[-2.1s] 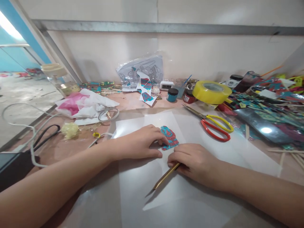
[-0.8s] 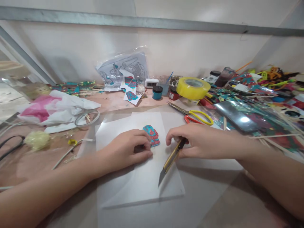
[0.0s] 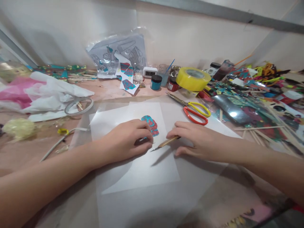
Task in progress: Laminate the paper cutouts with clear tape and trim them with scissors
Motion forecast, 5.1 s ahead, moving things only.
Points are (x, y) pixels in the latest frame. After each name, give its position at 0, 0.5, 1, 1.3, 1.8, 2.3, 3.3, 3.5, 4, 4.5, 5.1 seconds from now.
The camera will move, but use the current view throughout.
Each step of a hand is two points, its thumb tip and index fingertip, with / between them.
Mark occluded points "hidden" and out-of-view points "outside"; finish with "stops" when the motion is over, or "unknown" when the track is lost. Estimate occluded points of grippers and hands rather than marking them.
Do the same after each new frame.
yellow craft knife: (167, 142) (163, 141) (176, 133) (174, 147) (191, 149) (167, 154) (164, 162) (165, 166) (162, 162) (172, 138) (177, 146)
right hand: (174, 150)/(168, 141) (169, 140)/(166, 138) (177, 140)/(172, 136) (182, 142)/(177, 147) (180, 146)/(177, 144) (170, 145)/(170, 148) (173, 145)/(167, 152) (171, 149)/(171, 154) (167, 147)/(166, 152) (181, 133)/(169, 137) (191, 141)/(173, 144)

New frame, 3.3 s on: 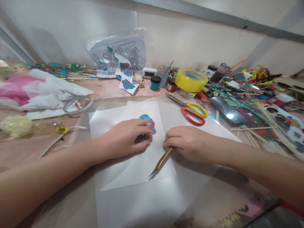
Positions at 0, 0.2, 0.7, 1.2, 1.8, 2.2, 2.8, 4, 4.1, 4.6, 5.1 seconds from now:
yellow craft knife: (162, 160) (163, 164) (160, 160) (171, 137) (175, 144) (172, 136) (170, 148) (157, 121) (158, 118) (161, 129) (150, 124)
small white paper sheet: (140, 158) (140, 158) (140, 158) (140, 158) (140, 158) (140, 158) (140, 158) (145, 156) (146, 154) (140, 157) (141, 156)
left hand: (146, 141)/(150, 142) (146, 141)/(149, 142) (146, 141)/(149, 142) (143, 140)/(148, 142) (143, 140)/(148, 142) (144, 139)/(148, 141) (144, 140)/(149, 141) (147, 140)/(155, 139) (148, 138)/(154, 140) (152, 145)/(151, 144) (148, 134)/(150, 136)
right hand: (171, 143)/(165, 151) (169, 147)/(170, 153) (165, 146)/(165, 150) (179, 131)/(168, 136) (189, 140)/(171, 143) (186, 135)/(169, 135) (171, 151)/(164, 148) (158, 129)/(159, 134) (160, 127)/(160, 133) (159, 134)/(158, 138) (146, 144)/(151, 140)

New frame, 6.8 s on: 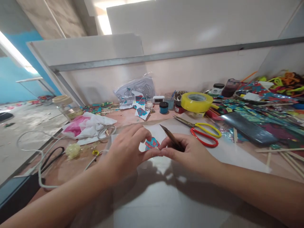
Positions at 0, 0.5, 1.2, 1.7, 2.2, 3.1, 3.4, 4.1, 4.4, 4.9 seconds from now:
yellow craft knife: (172, 137) (171, 137) (168, 142) (168, 140) (166, 133) (169, 135) stops
left hand: (162, 151)/(148, 143) (156, 153)/(153, 147) (77, 138)/(74, 142) (72, 142)/(68, 145) (151, 172)/(149, 150) (158, 154)/(156, 158) (157, 152)/(154, 157) (157, 147)/(154, 153) (158, 150)/(153, 153) (140, 176)/(144, 159)
right hand: (157, 151)/(159, 152) (161, 146)/(165, 151) (160, 146)/(159, 150) (161, 146)/(160, 150) (165, 137)/(159, 135) (160, 162)/(158, 158) (162, 162)/(161, 152) (161, 162)/(163, 162) (158, 158)/(157, 153) (158, 155)/(156, 157)

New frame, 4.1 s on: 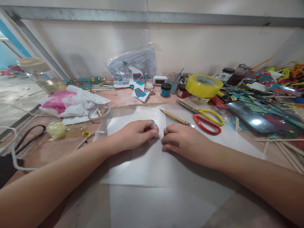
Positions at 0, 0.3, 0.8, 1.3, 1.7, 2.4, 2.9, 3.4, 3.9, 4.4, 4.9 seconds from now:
blue and red paper cutout: (155, 126) (155, 127) (150, 132) (150, 132) (151, 132) (153, 131) (153, 131) (153, 131) (155, 130) (156, 128) (158, 128)
small white paper sheet: (143, 155) (143, 155) (143, 155) (149, 159) (150, 156) (153, 154) (151, 160) (151, 160) (151, 160) (151, 160) (148, 161)
left hand: (159, 132)/(155, 137) (161, 134)/(154, 138) (139, 161)/(144, 143) (138, 147)/(140, 149) (135, 142)/(139, 145) (139, 137)/(141, 139) (141, 139)/(141, 142) (144, 137)/(144, 140) (149, 156)/(150, 136) (149, 141)/(150, 139) (150, 138)/(154, 138)
right hand: (161, 147)/(164, 146) (159, 142)/(158, 137) (160, 139)/(157, 142) (160, 144)/(158, 149) (161, 141)/(156, 141) (161, 135)/(159, 136) (156, 153)/(152, 142) (154, 140)/(153, 142) (156, 139)/(154, 140) (156, 141)/(157, 141) (161, 187)/(167, 175)

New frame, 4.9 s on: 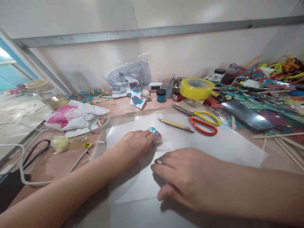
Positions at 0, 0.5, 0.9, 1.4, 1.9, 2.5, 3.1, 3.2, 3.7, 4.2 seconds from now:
blue and red paper cutout: (155, 134) (149, 128) (134, 116) (109, 70) (165, 119) (160, 101) (171, 88) (171, 90) (176, 94) (158, 128)
small white paper sheet: (145, 168) (143, 162) (138, 161) (148, 159) stops
left hand: (148, 144)/(151, 144) (145, 130)/(140, 133) (132, 111)/(127, 115) (102, 80)/(104, 81) (152, 130)/(159, 139) (150, 117)/(155, 121) (151, 121)/(156, 130) (153, 124)/(159, 126) (136, 102)/(139, 89) (156, 137)/(160, 113)
right hand: (157, 192)/(164, 181) (158, 199)/(153, 162) (159, 199)/(150, 159) (156, 150)/(152, 150) (159, 123)/(156, 120) (156, 86)/(171, 92) (175, 73)/(186, 86) (179, 70)/(191, 83) (172, 85)/(184, 85) (157, 126)/(157, 110)

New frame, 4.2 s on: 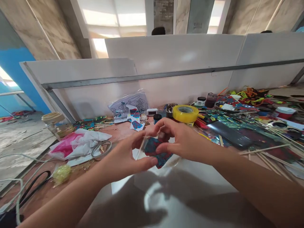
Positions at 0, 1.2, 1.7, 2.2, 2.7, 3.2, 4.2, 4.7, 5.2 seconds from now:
blue and red paper cutout: (157, 151) (134, 131) (125, 124) (122, 123) (121, 122) hidden (131, 126) (112, 108) (131, 120)
yellow craft knife: (177, 160) (177, 160) (169, 131) (161, 127) (165, 122) hidden hidden hidden hidden
red and yellow scissors: (191, 144) (191, 144) (191, 144) (191, 144) (191, 144) (191, 144) (188, 140) (179, 144) (161, 151)
left hand: (157, 158)/(158, 139) (132, 131)/(127, 131) (122, 124)/(121, 123) (120, 123)/(118, 123) (121, 122)/(119, 122) unknown
right hand: (157, 149)/(156, 137) (186, 153)/(176, 146) (174, 136)/(171, 135) (168, 128)/(175, 137) (177, 126)/(179, 132) (181, 125)/(176, 127) (193, 144)/(185, 134) unknown

